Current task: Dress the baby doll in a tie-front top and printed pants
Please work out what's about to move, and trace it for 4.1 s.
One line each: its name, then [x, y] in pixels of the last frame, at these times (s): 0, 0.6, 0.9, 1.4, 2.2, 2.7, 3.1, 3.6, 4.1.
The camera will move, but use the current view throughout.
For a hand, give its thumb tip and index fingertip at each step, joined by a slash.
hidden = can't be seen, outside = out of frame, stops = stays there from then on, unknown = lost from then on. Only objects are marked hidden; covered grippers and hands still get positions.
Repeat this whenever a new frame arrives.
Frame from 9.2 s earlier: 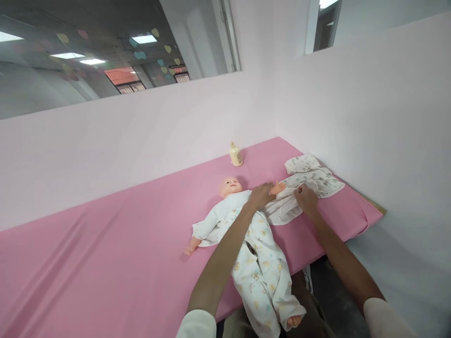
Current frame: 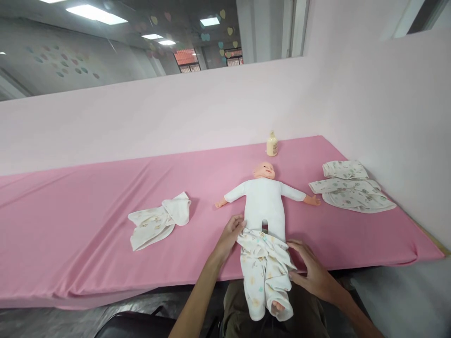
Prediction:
baby pants with colorful print: [266, 270] [268, 274] [270, 274] [273, 305] [280, 326] [262, 234] [265, 193] [260, 249] [280, 215]
left hand: [246, 220]/[247, 218] [266, 326]/[254, 260] [269, 301]/[254, 263] [260, 315]/[258, 292] outside/[242, 311] [212, 169]/[211, 171] [224, 140]/[219, 132] [278, 187]/[280, 156] [278, 228]/[280, 220]
right hand: [293, 272]/[286, 245] [282, 305]/[284, 247] [283, 301]/[287, 251] [289, 317]/[286, 300] outside/[296, 309] [337, 232]/[291, 189] [309, 125]/[313, 116] [267, 183]/[274, 149] [301, 143]/[306, 130]

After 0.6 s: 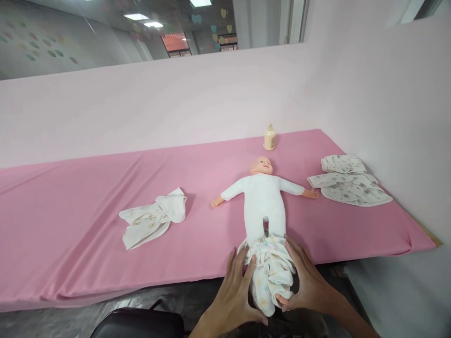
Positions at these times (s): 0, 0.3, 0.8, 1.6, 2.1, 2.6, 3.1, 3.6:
baby pants with colorful print: [269, 270] [271, 270] [275, 300] [284, 326] hidden [277, 194] hidden [291, 217]
left hand: [266, 319]/[254, 256] [269, 295]/[255, 260] [260, 309]/[258, 288] outside/[243, 309] [211, 165]/[210, 167] [225, 131]/[218, 121] [293, 187]/[292, 150] [282, 227]/[283, 218]
right hand: [282, 298]/[284, 242] [283, 294]/[287, 246] [290, 311]/[286, 293] outside/[298, 305] [355, 235]/[298, 187] [321, 115]/[326, 105] [273, 181]/[283, 142] [309, 136]/[315, 121]

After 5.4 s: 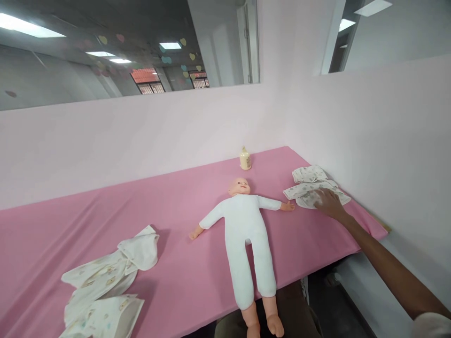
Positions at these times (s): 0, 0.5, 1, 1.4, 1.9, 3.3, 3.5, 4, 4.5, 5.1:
tie-front top with gray-green print: [314, 195] [313, 198] [321, 197] [298, 200] [269, 225] [270, 194] [262, 224] [270, 208] [247, 259] [233, 291]
right hand: [317, 201]/[315, 192] [336, 200]/[327, 193] [339, 171]/[337, 175] [288, 131]/[294, 145] [293, 136]/[300, 151] [245, 208]/[254, 224] [259, 176]/[248, 191] [283, 188]/[258, 199] [283, 235]/[280, 236] [269, 259]/[278, 266]

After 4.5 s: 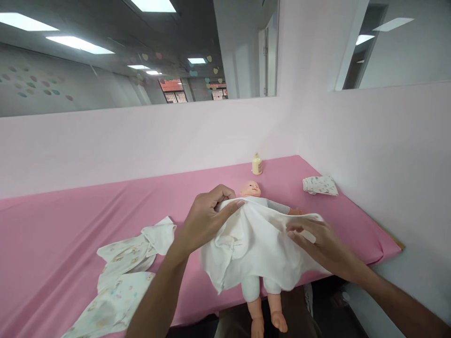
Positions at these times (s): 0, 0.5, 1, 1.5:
tie-front top with gray-green print: [259, 244] [246, 272] [234, 290] [214, 267]
left hand: [241, 201]/[231, 209] [219, 241]/[206, 251] [194, 257]/[177, 272] [175, 229]/[168, 236]
right hand: [291, 230]/[288, 232] [277, 251]/[285, 259] [282, 256]/[284, 265] [251, 214]/[257, 217]

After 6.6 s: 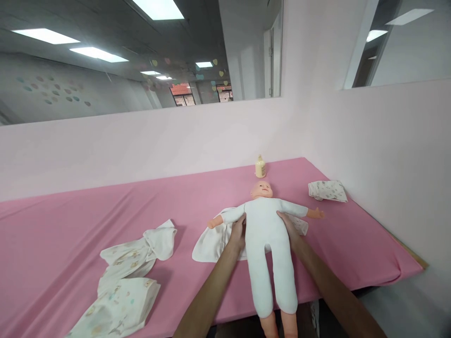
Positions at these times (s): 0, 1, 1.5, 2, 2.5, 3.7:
tie-front top with gray-green print: [217, 240] [229, 241] [228, 242] [222, 242] [224, 242] [243, 222]
left hand: [248, 212]/[250, 211] [226, 224]/[228, 221] [219, 224]/[215, 223] [209, 215]/[209, 216] [247, 221]/[249, 212] [295, 220]/[301, 212]
right hand: [278, 212]/[274, 213] [255, 218]/[254, 211] [237, 224]/[231, 215] [237, 221]/[233, 212] [241, 209]/[239, 210] [305, 225]/[308, 234]

